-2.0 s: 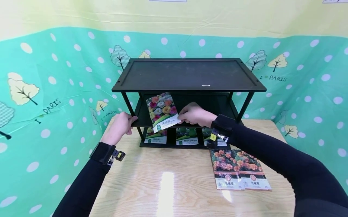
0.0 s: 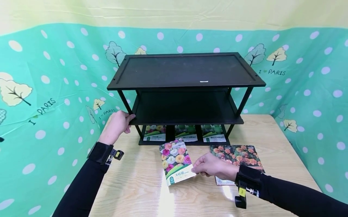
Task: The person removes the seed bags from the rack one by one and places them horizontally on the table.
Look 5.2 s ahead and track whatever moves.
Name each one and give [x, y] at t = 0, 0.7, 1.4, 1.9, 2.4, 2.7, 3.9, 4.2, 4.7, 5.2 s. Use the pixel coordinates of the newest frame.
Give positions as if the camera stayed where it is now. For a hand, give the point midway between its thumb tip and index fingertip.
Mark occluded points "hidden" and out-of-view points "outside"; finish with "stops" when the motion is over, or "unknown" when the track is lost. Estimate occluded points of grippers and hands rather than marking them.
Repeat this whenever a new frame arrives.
multicolored flower seed packet: [177, 162] [191, 163] [200, 163] [201, 164] [200, 164] stops
right hand: [193, 174] [206, 178] [215, 178] [216, 178] [216, 177] [215, 175] [224, 144] [225, 138] stops

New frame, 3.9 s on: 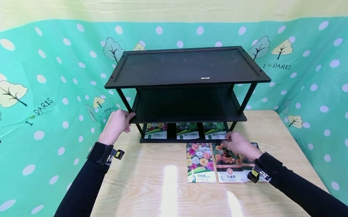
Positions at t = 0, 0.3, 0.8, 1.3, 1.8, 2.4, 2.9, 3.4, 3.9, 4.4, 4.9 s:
green gourd seed packet: [215, 130] [215, 130] [215, 130] [215, 130] [215, 130] [215, 130] [215, 130] [210, 130] stops
right hand: [226, 142] [228, 136] [227, 134] [227, 135] [226, 139] [222, 141] [221, 141] [220, 140] [219, 139] stops

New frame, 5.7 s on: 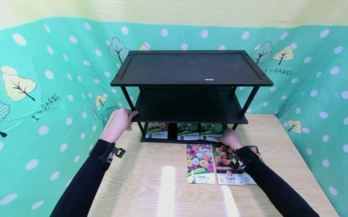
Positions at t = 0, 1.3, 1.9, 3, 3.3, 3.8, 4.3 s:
green gourd seed packet: [211, 131] [212, 131] [212, 131] [202, 131] [190, 141] [176, 163] [175, 161]
right hand: [223, 140] [226, 141] [225, 140] [213, 137] [201, 154] [189, 176] [186, 175]

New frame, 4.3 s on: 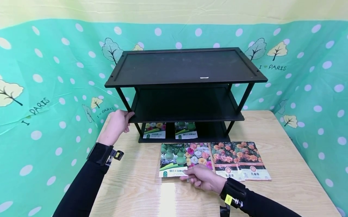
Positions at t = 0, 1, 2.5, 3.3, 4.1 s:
right hand: [184, 174] [185, 171] [197, 136] stops

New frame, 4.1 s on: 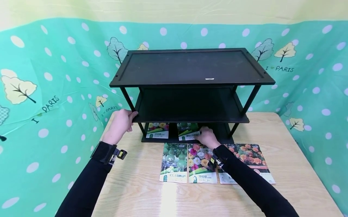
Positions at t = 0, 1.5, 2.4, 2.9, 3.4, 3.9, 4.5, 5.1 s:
green gourd seed packet: [189, 131] [187, 130] [188, 131] [188, 132] [188, 132] [183, 131] [168, 141] [149, 166]
right hand: [199, 135] [198, 137] [201, 138] [199, 136] [199, 134] [194, 135] [178, 154] [161, 178]

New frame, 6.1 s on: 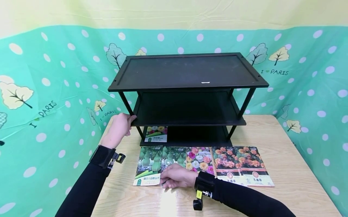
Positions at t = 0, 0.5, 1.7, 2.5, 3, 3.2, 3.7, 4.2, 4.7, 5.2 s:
multicolored flower seed packet: [156, 134] [156, 134] [156, 134] [156, 134] [154, 132] [154, 132] [155, 132] [158, 132] [161, 133] [167, 134]
right hand: [159, 180] [161, 176] [166, 143] [165, 142] [161, 142] [162, 141] [164, 137] [167, 135] [172, 139] [176, 138]

